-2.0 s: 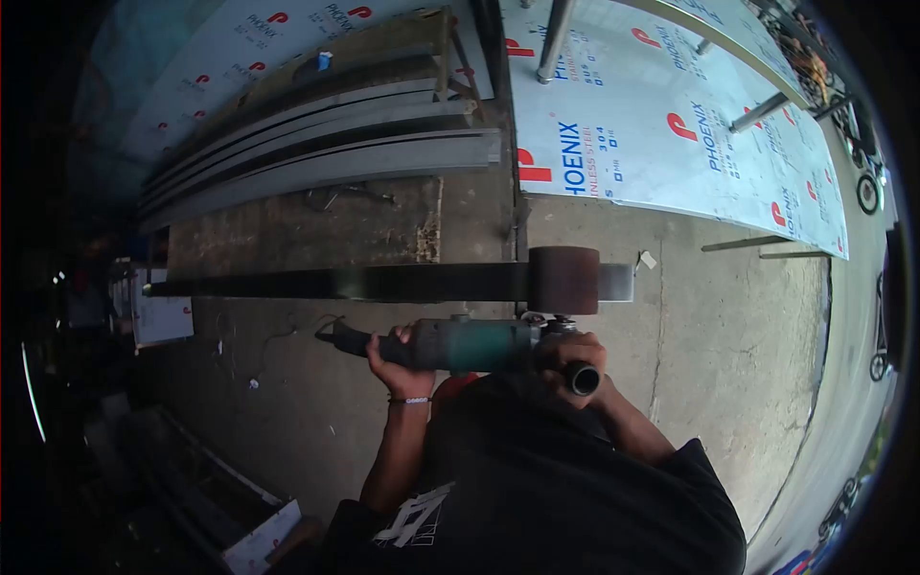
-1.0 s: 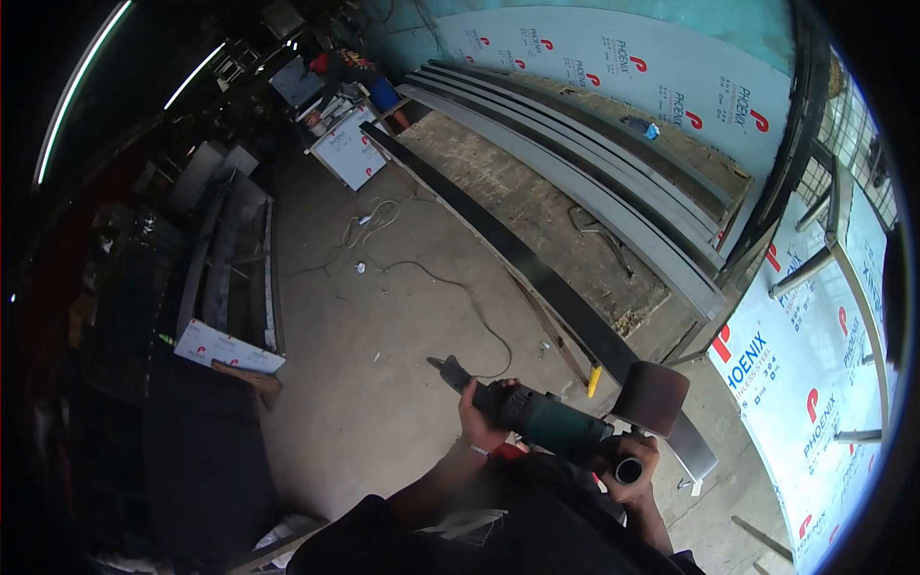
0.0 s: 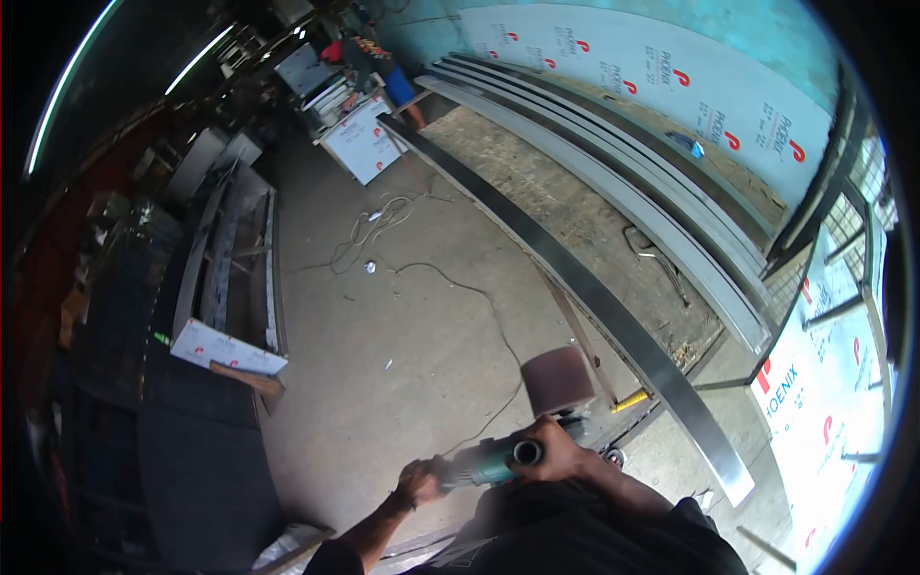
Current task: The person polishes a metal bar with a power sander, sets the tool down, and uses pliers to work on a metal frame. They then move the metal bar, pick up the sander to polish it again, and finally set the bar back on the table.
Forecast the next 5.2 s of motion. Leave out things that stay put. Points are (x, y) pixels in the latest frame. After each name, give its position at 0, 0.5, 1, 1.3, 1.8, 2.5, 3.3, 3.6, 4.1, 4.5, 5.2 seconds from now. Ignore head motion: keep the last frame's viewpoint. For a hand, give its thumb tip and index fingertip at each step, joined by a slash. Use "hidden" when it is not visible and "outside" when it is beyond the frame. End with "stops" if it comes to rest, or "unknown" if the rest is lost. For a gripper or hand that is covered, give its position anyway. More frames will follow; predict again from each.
green power sander with abrasive drum: (492, 460) (502, 471) (567, 494) (577, 498) (583, 493) (637, 448) (673, 427) (585, 358) (452, 289) (446, 235) (476, 162)
left hand: (449, 476)/(446, 466) (435, 517)/(419, 506) (505, 557)/(485, 549) (521, 559)/(505, 535) (514, 563)/(509, 531) (523, 439)/(551, 417) (575, 408)/(599, 394) (514, 377)/(520, 347) (412, 335)/(414, 301) (405, 289)/(407, 267) (422, 183)/(424, 180)
right hand: (513, 461)/(513, 448) (529, 412)/(540, 413) (579, 412)/(591, 419) (589, 414)/(599, 422) (599, 414)/(609, 421) (694, 458)/(702, 453) (734, 436)/(735, 435) (651, 345)/(657, 340) (478, 242)/(486, 245) (469, 189)/(475, 191) (512, 139)/(515, 148)

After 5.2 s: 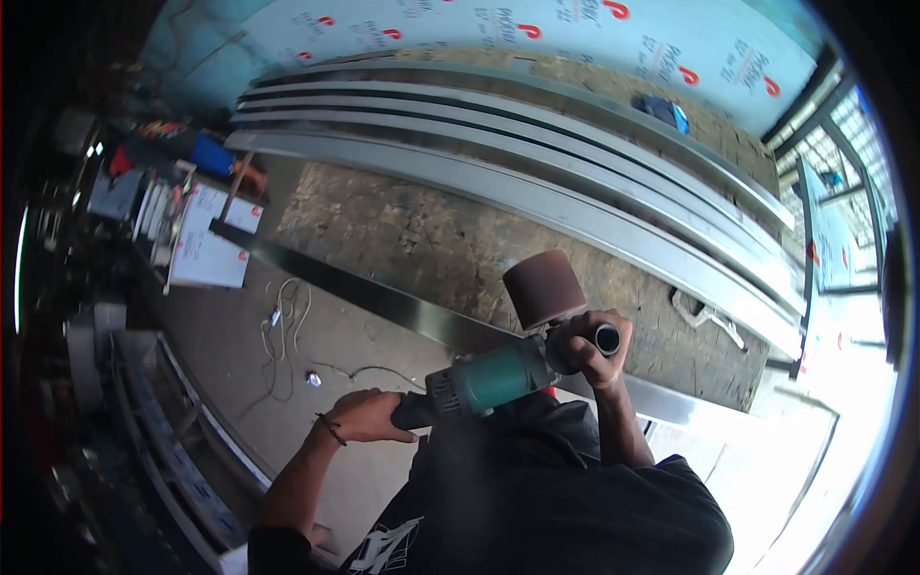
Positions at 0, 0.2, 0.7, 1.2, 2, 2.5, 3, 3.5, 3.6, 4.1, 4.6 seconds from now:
green power sander with abrasive drum: (496, 377) (482, 353) (424, 317) (461, 316) (533, 326) (525, 304) (513, 293) stops
left hand: (414, 437)/(396, 406) (382, 399)/(362, 386) (340, 341)/(342, 332) (364, 320)/(358, 310) (423, 278)/(418, 260) (417, 256)/(417, 237) (414, 255)/(421, 232) (408, 260)/(407, 240) stops
right hand: (573, 338)/(575, 342) (555, 338)/(561, 342) (465, 321)/(484, 333) (570, 362)/(544, 360) (607, 405)/(579, 404) (594, 384)/(566, 388) (564, 366)/(546, 377) (565, 359)/(553, 371) (567, 356)/(556, 366) (618, 333)/(632, 315) (608, 311)/(645, 302)

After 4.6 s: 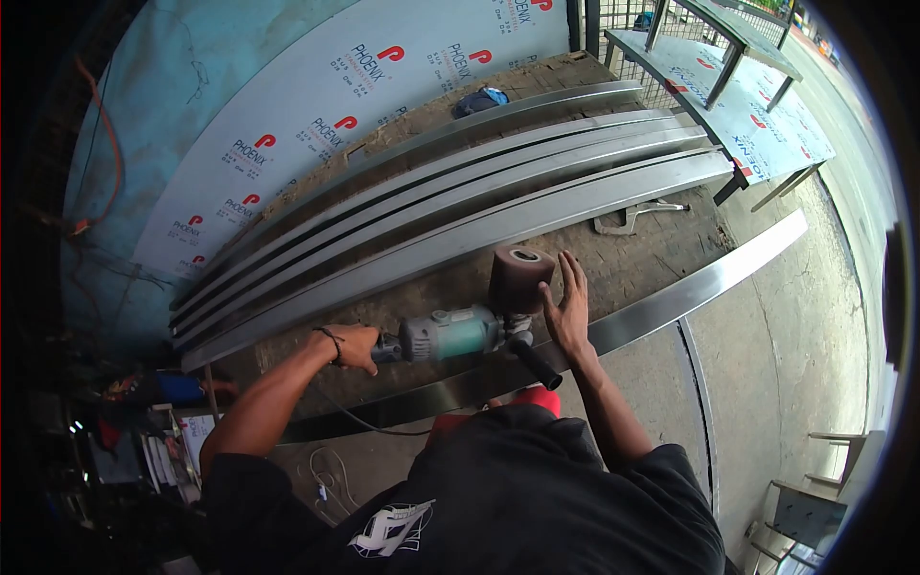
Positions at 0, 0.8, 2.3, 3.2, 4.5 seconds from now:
right hand: (541, 282)/(563, 250) (569, 277)/(578, 250) (554, 278)/(556, 252) (559, 284)/(555, 265) (546, 293)/(553, 258)

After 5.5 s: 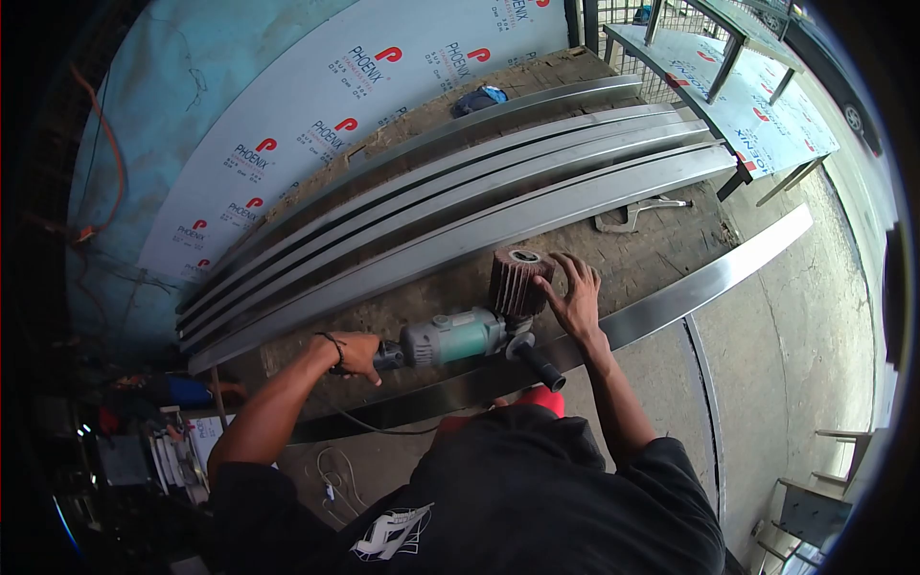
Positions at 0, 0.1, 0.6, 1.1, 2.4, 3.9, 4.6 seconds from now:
green power sander with abrasive drum: (460, 338) (461, 337) (452, 331) (444, 327) (413, 324) stops
black power cord: (374, 428) (374, 428) (374, 428) (374, 428) (374, 428) (351, 466) (328, 406)
left hand: (378, 379)/(362, 365) (377, 378)/(360, 365) (371, 367)/(358, 358) (372, 353)/(367, 337) (424, 482)/(419, 487) (360, 497)/(383, 488) (366, 454)/(370, 449)
right hand: (537, 279)/(555, 251) (538, 279)/(560, 247) (509, 374)/(510, 345) (478, 351)/(475, 341) (441, 375)/(438, 324) (293, 461)/(305, 475) (226, 381)/(219, 389)

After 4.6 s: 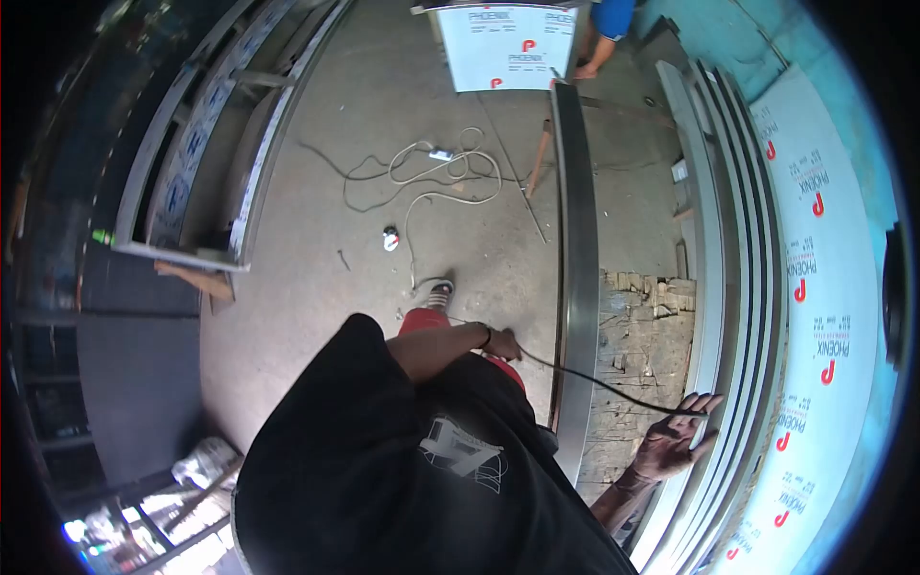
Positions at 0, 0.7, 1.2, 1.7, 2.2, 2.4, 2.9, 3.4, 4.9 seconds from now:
black power cord: (592, 379) (574, 400) (576, 394) (548, 281) (620, 220) (609, 251) (624, 266) stops
metal locking pliers: (556, 75) (556, 75) (556, 75) (556, 75) (556, 75) (556, 75) (564, 92) stops
left hand: (509, 359)/(512, 356) (508, 335)/(533, 315) (513, 284)/(510, 281) (476, 78)/(463, 88) (619, 74)/(615, 68) (615, 99)/(619, 95) (574, 91)/(566, 93) (576, 87)/(563, 83) (557, 93)/(550, 90)
right hand: (716, 428)/(719, 388) (726, 429)/(719, 368) (749, 394)/(743, 360) (684, 310)/(666, 296) (691, 336)/(678, 312) (693, 330)/(681, 311) (649, 236)/(650, 250) (580, 251)/(595, 273) (444, 210)/(441, 214)

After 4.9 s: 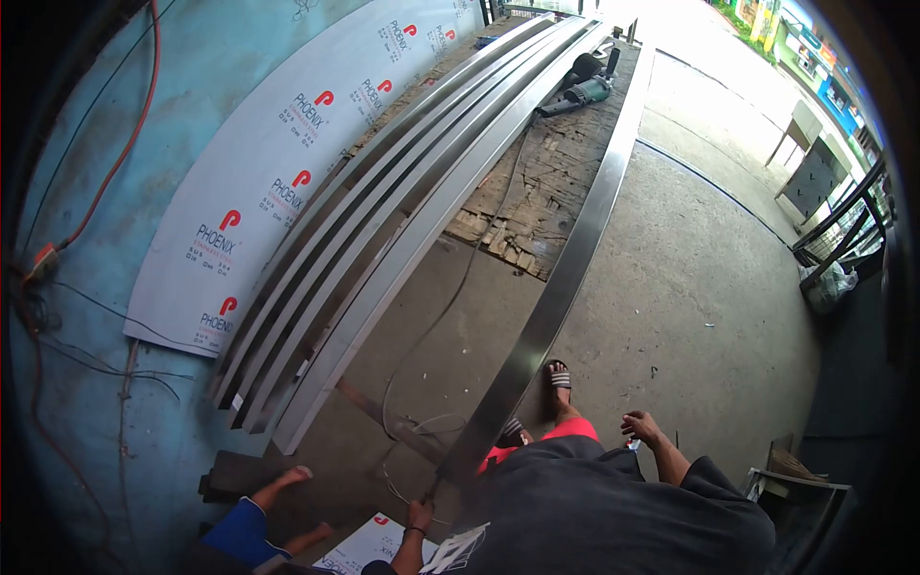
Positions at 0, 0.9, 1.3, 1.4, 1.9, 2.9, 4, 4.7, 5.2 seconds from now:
metal locking pliers: (430, 492) (433, 489) (431, 502) (434, 502) (434, 500) (447, 470) hidden (454, 486) (455, 484)
left hand: (431, 492)/(432, 501) (420, 483)/(428, 501) (424, 510)/(424, 501) (429, 502)/(431, 489) (433, 491)/(433, 480) (427, 495)/(428, 486) (427, 481)/(431, 480) (416, 497)/(433, 487) (420, 493)/(434, 484)
right hand: (624, 413)/(623, 415) (542, 383)/(541, 375) (419, 498)/(409, 491) (431, 503)/(418, 498) (424, 509)/(418, 506) (414, 492)/(414, 498) (431, 501)/(434, 496) (425, 516)/(423, 504) (425, 514)/(423, 506)

